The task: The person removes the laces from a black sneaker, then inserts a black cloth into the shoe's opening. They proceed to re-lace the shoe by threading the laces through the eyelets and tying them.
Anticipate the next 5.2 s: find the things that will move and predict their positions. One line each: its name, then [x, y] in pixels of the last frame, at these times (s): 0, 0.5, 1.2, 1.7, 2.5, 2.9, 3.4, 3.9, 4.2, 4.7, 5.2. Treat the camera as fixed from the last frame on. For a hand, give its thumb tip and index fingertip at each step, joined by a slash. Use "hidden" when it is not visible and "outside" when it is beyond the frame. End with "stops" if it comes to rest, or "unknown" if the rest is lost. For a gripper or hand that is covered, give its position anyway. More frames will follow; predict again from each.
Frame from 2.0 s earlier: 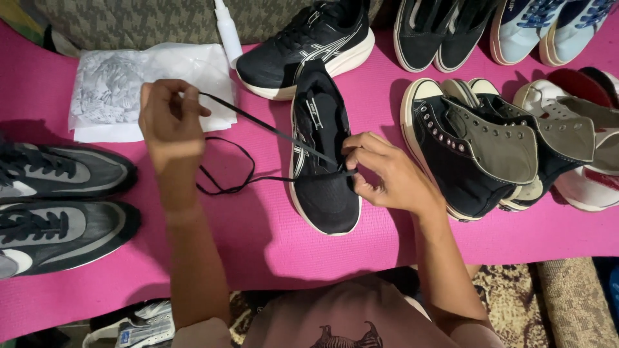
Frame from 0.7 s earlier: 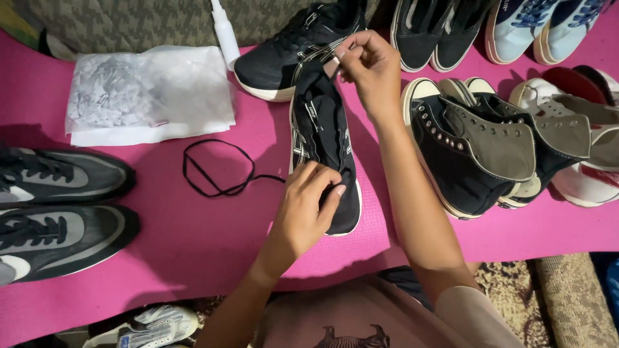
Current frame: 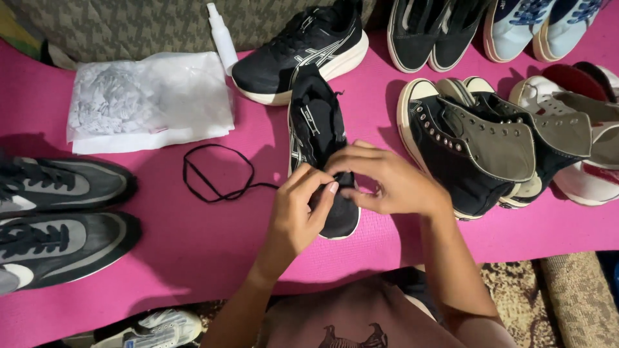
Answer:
black shoelace: [253, 182] [258, 181] [255, 184] [252, 183] [254, 176] [314, 183] [320, 182] [319, 183] [350, 173] [342, 167] [345, 159]
left hand: [333, 183]/[335, 189] [320, 189]/[321, 199] [309, 191]/[310, 207] [309, 190]/[311, 199] [310, 182]/[313, 192] [302, 181]/[306, 190] [306, 182]/[308, 190] [300, 182]/[302, 191] [305, 181]/[305, 195] [297, 180]/[298, 193] [294, 171]/[295, 185]
right hand: [342, 187]/[326, 174] [337, 179]/[333, 177] [335, 180]/[333, 180] [332, 191]/[316, 177] [332, 186]/[321, 165] [369, 172]/[362, 160] [372, 176]/[374, 182] [368, 183]/[371, 188] [379, 167]/[372, 145] [386, 154]/[393, 147] [383, 149]/[388, 142]

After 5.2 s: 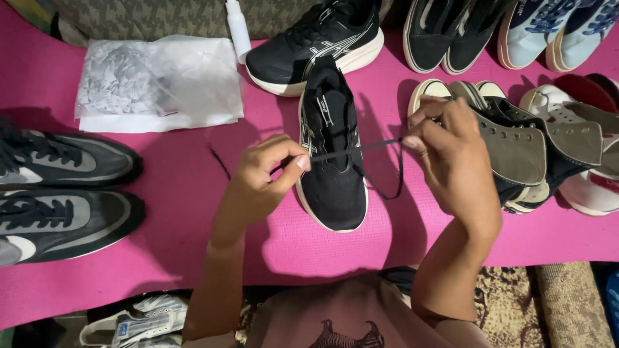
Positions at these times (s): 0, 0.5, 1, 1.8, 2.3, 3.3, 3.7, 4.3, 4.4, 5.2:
black shoelace: [358, 149] [367, 150] [361, 156] [363, 161] [365, 158] [365, 175] [384, 141] [390, 159] stops
left hand: [307, 158]/[306, 172] [304, 160]/[304, 174] [305, 158]/[305, 172] [293, 164]/[295, 175] [290, 172]/[300, 163] [289, 167]/[291, 161] [314, 174]/[308, 171] [311, 171]/[304, 172] [310, 170]/[304, 172] [307, 173]/[296, 180]
right hand: [397, 141]/[402, 135] [395, 148]/[401, 151] [375, 158]/[380, 160] [386, 157]/[385, 165] [392, 150]/[392, 163] [371, 175]/[370, 172] [340, 165]/[336, 160] [326, 166]/[327, 162] stops

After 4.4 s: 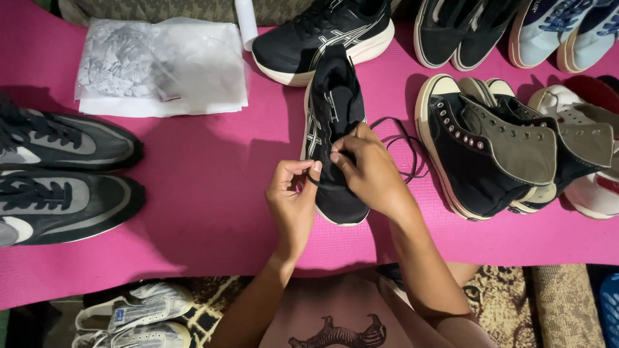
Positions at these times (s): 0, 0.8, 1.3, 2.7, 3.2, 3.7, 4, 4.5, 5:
left hand: [317, 163]/[310, 165] [314, 165]/[302, 173] [317, 164]/[303, 171] [314, 165]/[304, 166] [320, 166]/[318, 169] [319, 169]/[321, 161] [321, 169]/[319, 164] [321, 178]/[315, 164] [319, 175]/[313, 172]

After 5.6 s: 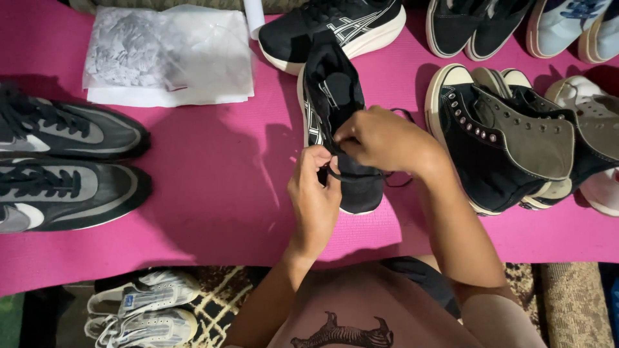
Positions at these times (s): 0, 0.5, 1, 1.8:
right hand: [346, 144]/[345, 152] [344, 148]/[352, 159] [343, 148]/[352, 159] [346, 133]/[352, 136]

